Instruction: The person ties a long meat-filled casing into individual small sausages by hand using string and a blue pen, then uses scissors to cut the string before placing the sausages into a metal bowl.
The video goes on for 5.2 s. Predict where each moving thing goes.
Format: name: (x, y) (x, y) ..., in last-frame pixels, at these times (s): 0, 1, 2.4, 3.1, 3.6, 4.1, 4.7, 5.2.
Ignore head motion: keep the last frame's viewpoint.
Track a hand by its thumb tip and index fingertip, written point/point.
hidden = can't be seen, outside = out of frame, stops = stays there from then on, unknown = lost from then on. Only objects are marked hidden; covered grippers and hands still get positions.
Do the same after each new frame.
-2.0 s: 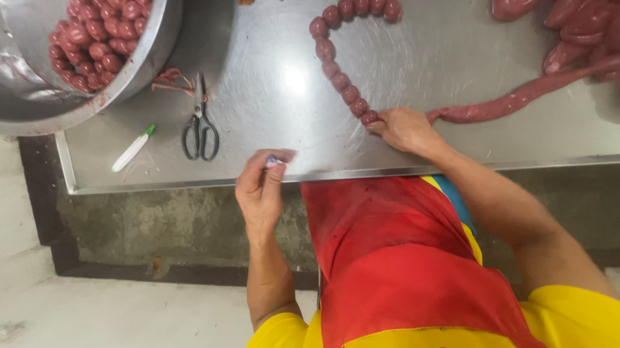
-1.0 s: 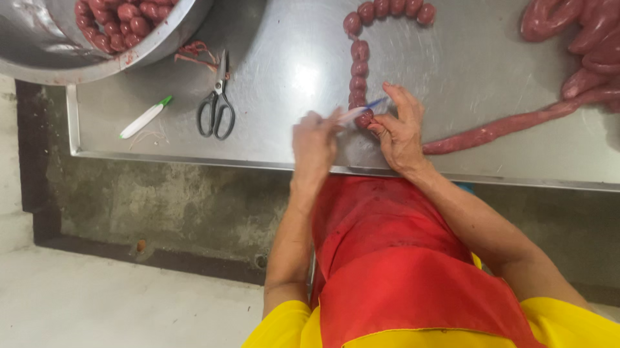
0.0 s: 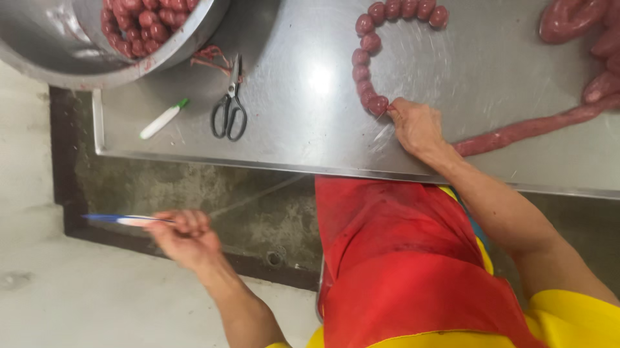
blue and white pen-like string needle: (131, 220) (435, 137) (398, 138) (132, 183) (240, 135) (278, 135) stops
long meat-filled casing: (518, 130) (524, 124) (524, 120) (495, 134) (484, 146) (481, 147) (525, 130) (512, 130)
left hand: (143, 229)/(165, 218) (417, 144)/(414, 117) (403, 151)/(405, 121) (122, 189)/(150, 179) (239, 134)/(251, 136) (164, 138)/(153, 133) (180, 136)/(170, 129) (170, 143)/(169, 143)
right hand: (390, 111)/(396, 114) (385, 120)/(381, 126) (396, 140)/(389, 126) (387, 127)/(397, 127) (386, 130)/(394, 127) (392, 131)/(393, 129) (404, 128)/(411, 120) (395, 130)/(407, 114)

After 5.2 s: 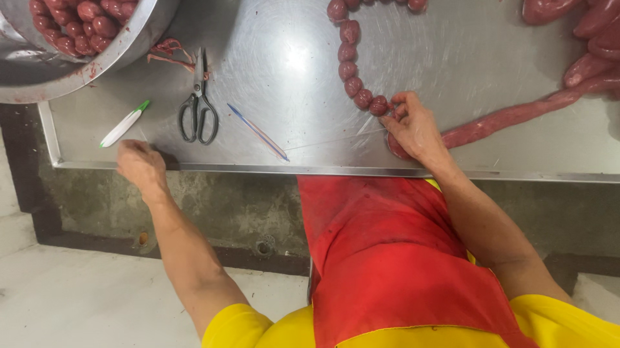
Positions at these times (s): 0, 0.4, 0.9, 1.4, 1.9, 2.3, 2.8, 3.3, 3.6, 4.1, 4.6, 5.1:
short scrap of string: (139, 141) (218, 134) (356, 121) (377, 120) (371, 137) (371, 121) (372, 102) (389, 101) (387, 99) (384, 95) (348, 85) hidden
left hand: (142, 145)/(141, 145) (276, 137)/(274, 129) (345, 119)/(346, 114) (369, 124)/(368, 119) (365, 135)/(365, 133) (360, 132)/(359, 130) (364, 112)/(365, 106) (381, 106)/(381, 100) (348, 101)/(349, 96) (373, 98)/(376, 92) (343, 91)/(343, 90) (349, 80)/(350, 76)
right hand: (383, 119)/(396, 101) (374, 122)/(388, 91) (382, 122)/(391, 99) (385, 129)/(391, 114) (375, 147)/(376, 137) (378, 137)/(379, 124) (381, 117)/(386, 92) (385, 117)/(388, 93) (381, 116)/(387, 93) stops

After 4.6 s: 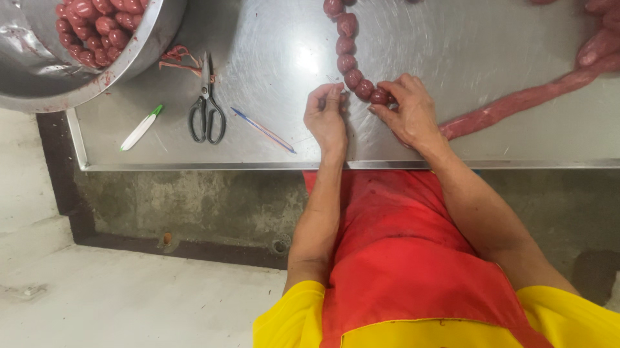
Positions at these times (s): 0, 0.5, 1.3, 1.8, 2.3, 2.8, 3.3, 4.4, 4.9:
black-handled scissors: (205, 99) (205, 99) (205, 99) (205, 99) (200, 96) (229, 122) (353, 171) (209, 119) (202, 129)
chain of small tied sausages: (347, 25) (347, 25) (347, 25) (347, 25) (347, 25) (341, 28) (346, 31) (349, 24) outside
long meat-filled casing: (513, 103) (510, 107) (520, 109) (504, 114) (515, 104) (519, 92) (521, 99) (444, 128) (444, 128)
short scrap of string: (339, 84) hidden hidden (266, 51) stops
left hand: (336, 91)/(337, 89) (341, 79)/(341, 75) (330, 43)/(330, 40) (252, 54)/(232, 33) (217, 131)/(200, 126) (244, 150)/(235, 131) (347, 208)/(354, 168) (228, 131)/(205, 122) (226, 140)/(202, 129)
right hand: (373, 112)/(378, 88) (371, 113)/(377, 90) (373, 114)/(378, 90) (367, 120)/(372, 94) (376, 125)/(375, 116) (382, 125)/(369, 118) (391, 126)/(377, 114) (336, 51)/(332, 31) outside

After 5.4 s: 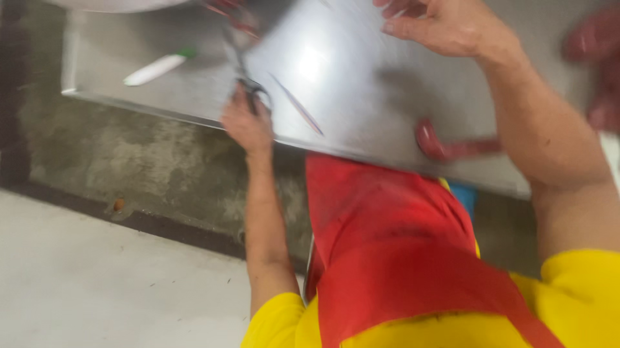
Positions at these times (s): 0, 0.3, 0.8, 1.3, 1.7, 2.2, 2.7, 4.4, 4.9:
long meat-filled casing: (480, 147) (533, 146) (516, 166) (452, 160) (462, 161) (496, 135) (487, 125) (467, 154) (473, 154)
left hand: (257, 100)/(237, 85) (271, 96)/(261, 87) (458, 174)/(466, 155) (366, 112)/(365, 88) (455, 164)/(475, 142) (528, 199)/(532, 168) (529, 183)/(527, 174) (460, 164)/(482, 146) (342, 88)/(358, 81)
right hand: (393, 17)/outside (551, 159)/(564, 130) (582, 172)/(607, 177) (535, 195)/(559, 192) (555, 200)/(569, 195) (550, 155)/(572, 118) (558, 140)/(574, 117) (599, 171)/outside (556, 179)/(580, 158)

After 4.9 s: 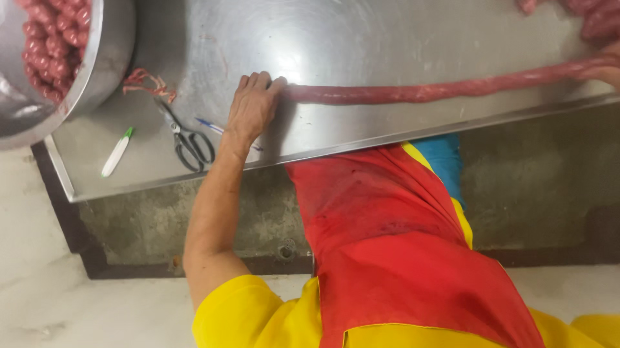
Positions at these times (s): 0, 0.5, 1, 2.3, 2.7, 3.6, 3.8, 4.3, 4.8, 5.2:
blue and white pen-like string needle: (219, 130) (219, 130) (219, 130) (219, 130) (219, 130) (219, 130) (219, 130) (219, 130) (250, 115) (295, 48)
long meat-filled casing: (436, 92) (453, 75) (421, 83) (409, 89) (408, 89) (412, 86) (414, 85) (435, 77) (450, 72) (444, 99)
short scrap of string: (221, 56) (221, 56) hidden (291, 98) (293, 94) (295, 68) (293, 66) hidden hidden hidden
left hand: (270, 93)/(280, 79) (252, 97)/(248, 88) (231, 86)/(222, 75) (286, 120)/(288, 118) (301, 119)/(302, 112) (313, 92)/(313, 85) (310, 86)/(311, 81) (216, 8)/outside (277, 118)/(241, 107) (302, 103)/(297, 63)
right hand: (539, 81)/(557, 48) (539, 84)/(560, 46) (409, 110)/(418, 68) (351, 122)/(353, 84) (345, 112)/(346, 95) (350, 107)/(348, 95) (349, 104)/(348, 96) (339, 105)/(336, 88) (341, 105)/(329, 76) (308, 80)/(301, 68)

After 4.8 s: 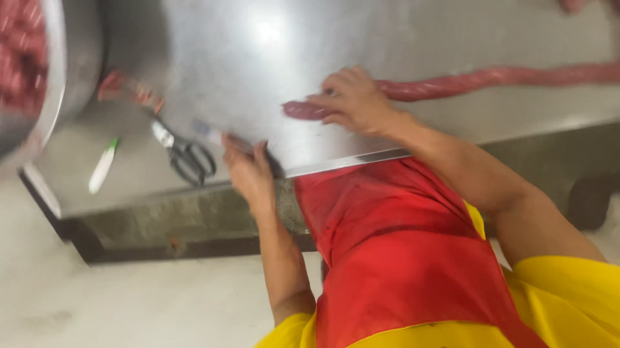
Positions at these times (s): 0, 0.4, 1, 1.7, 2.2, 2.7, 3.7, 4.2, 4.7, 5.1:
blue and white pen-like string needle: (231, 142) (302, 98) (252, 179) (252, 258) (146, 222) (259, 84) (280, 110) (341, 162) (248, 164) (246, 184)
long meat-filled casing: (436, 88) (439, 130) (422, 109) (420, 101) (427, 111) (423, 102) (431, 105) (434, 102) (445, 115) (439, 103)
left hand: (259, 141)/(219, 133) (294, 148)/(284, 107) (267, 161)/(265, 149) (268, 232)/(258, 225) (176, 240)/(182, 217) (278, 101)/(274, 104) (290, 116)/(282, 105) (339, 173)/(341, 154) (255, 179)/(241, 161) (251, 196)/(250, 183)
right hand: (326, 124)/(312, 97) (293, 111)/(285, 98) (273, 114)/(278, 97) (292, 114)/(295, 103) (284, 111)/(287, 106) (322, 130)/(307, 108) (314, 131)/(312, 110) (310, 123)/(318, 111) (313, 112)/(318, 107) (333, 124)/(335, 104)

